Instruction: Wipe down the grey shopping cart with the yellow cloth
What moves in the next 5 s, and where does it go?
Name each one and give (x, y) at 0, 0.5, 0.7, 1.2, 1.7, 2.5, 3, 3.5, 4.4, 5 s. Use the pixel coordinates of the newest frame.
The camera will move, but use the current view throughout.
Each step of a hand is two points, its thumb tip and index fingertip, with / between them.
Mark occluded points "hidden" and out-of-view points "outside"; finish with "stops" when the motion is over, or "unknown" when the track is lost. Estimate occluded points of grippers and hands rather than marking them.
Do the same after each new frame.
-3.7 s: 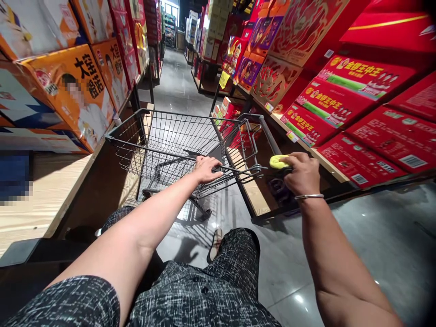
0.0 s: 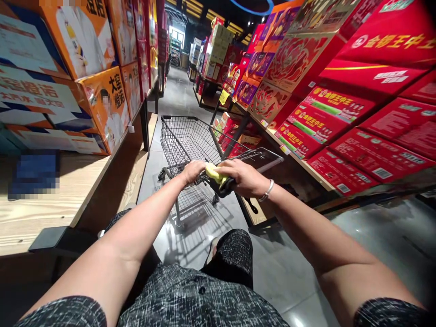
grey wire shopping cart: (198, 156) (204, 154) (206, 153) (209, 152) (214, 154) (208, 152) (207, 147) (206, 150) (204, 151) (209, 154)
yellow cloth with dark trim: (215, 174) (258, 163) (253, 166) (243, 171) (268, 165) (255, 171) (236, 170) (238, 157) (223, 161) (224, 166)
left hand: (206, 164)/(210, 170) (207, 163)/(206, 146) (237, 182)/(234, 160) (224, 191)/(226, 167) (198, 181)/(204, 177) (195, 167)/(194, 160) (225, 183)/(230, 170) (218, 182)/(216, 171) (229, 180)/(217, 181) (215, 182)/(209, 181)
right hand: (225, 182)/(212, 178) (266, 174)/(257, 168) (258, 178)/(250, 169) (243, 184)/(239, 175) (271, 176)/(267, 163) (261, 183)/(252, 170) (242, 182)/(233, 173) (237, 161)/(235, 155) (224, 161)/(224, 160) (224, 169)/(228, 168)

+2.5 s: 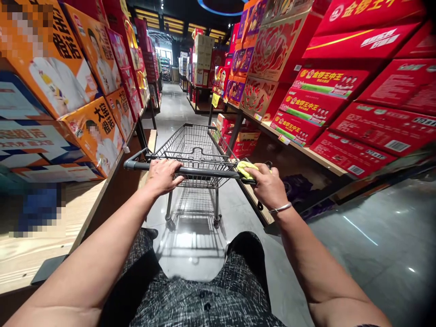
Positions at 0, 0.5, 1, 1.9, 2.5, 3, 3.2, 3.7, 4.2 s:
grey wire shopping cart: (195, 159) (191, 155) (190, 158) (188, 160) (193, 161) (208, 167) (213, 168) (209, 179) (206, 185)
yellow cloth with dark trim: (246, 170) (225, 173) (227, 158) (213, 166) (213, 170) (203, 172) (224, 168) (203, 170) hidden
left hand: (184, 176)/(182, 170) (216, 187)/(220, 174) (207, 188)/(205, 177) (219, 185)/(207, 187) (203, 189)/(199, 188) (167, 182)/(167, 183) (154, 175)/(160, 175) (164, 178)/(169, 168) (178, 173)/(181, 165)
right hand: (254, 181)/(243, 169) (233, 184)/(223, 176) (226, 163)/(224, 157) (212, 165)/(214, 163) (213, 174)/(218, 172) (206, 182)/(202, 175) (223, 176)/(221, 171) (209, 175)/(204, 171) unknown

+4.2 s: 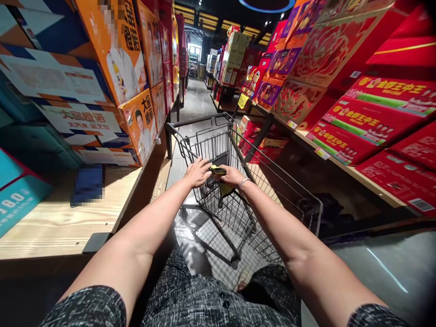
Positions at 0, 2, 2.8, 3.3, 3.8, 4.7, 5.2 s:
grey wire shopping cart: (235, 189) (237, 202) (229, 195) (227, 192) (224, 192) (225, 195) (229, 193)
yellow cloth with dark trim: hidden (228, 170) (224, 170) (206, 138) (209, 139) (215, 141) (225, 155)
left hand: (209, 172)/(212, 163) (227, 173)/(229, 171) (217, 164)/(213, 152) (196, 159)/(192, 144) stops

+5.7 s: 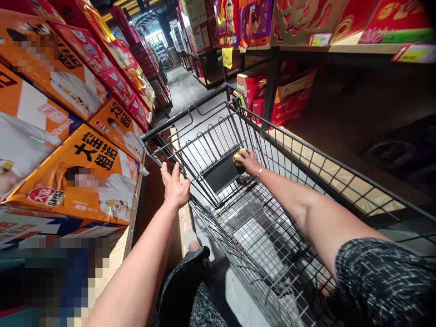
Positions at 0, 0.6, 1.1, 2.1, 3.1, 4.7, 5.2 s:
grey wire shopping cart: (255, 207) (254, 207) (255, 209) (259, 214) (264, 211) (235, 206) (221, 202)
yellow cloth with dark trim: (239, 157) (252, 132) (264, 168) (256, 182) (236, 222) (258, 200) (253, 205)
left hand: (185, 180)/(177, 164) (187, 182)/(179, 164) (188, 181)/(181, 164) (211, 189)/(211, 184) (213, 189)/(209, 173) (206, 220)/(210, 190) (198, 216)/(191, 182)
right hand: (246, 165)/(235, 160) (243, 139)/(241, 140) (261, 176)/(259, 179) (257, 188)/(253, 181) (241, 232)/(230, 226) (257, 210)/(256, 198) (258, 211)/(253, 210)

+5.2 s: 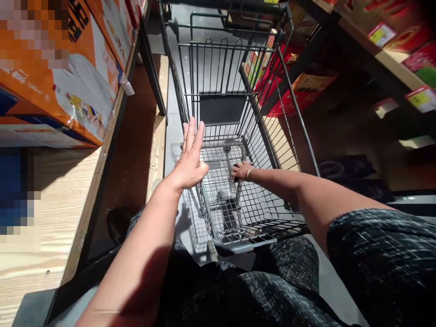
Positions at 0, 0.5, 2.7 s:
grey wire shopping cart: (232, 156) (233, 159) (231, 169)
yellow cloth with dark trim: (236, 173) (256, 176) (228, 235)
left hand: (199, 163)/(206, 122) (200, 166)/(213, 134) (206, 167)/(207, 145)
right hand: (238, 178)/(234, 177) (256, 185)/(252, 184) (221, 214)/(224, 215)

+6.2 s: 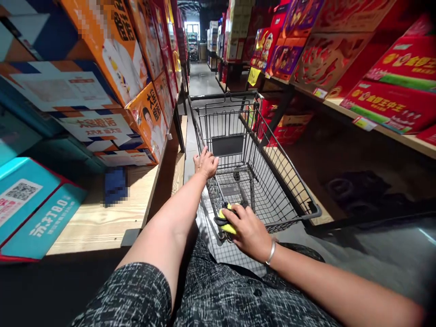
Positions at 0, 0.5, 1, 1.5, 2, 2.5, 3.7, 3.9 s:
grey wire shopping cart: (242, 168) (245, 164) (253, 158) (257, 163) (256, 164) stops
yellow cloth with dark trim: (226, 221) (301, 204) (286, 184) (270, 165) (273, 164) (196, 198) (236, 199) (232, 190)
left hand: (217, 158)/(217, 164) (256, 170)/(244, 161) (233, 173)/(230, 151) (221, 205)/(216, 191) (212, 199)/(207, 199) (173, 183)/(204, 168) (199, 175)/(201, 182) (201, 173)/(205, 166)
right hand: (229, 233)/(221, 212) (304, 205)/(292, 195) unknown

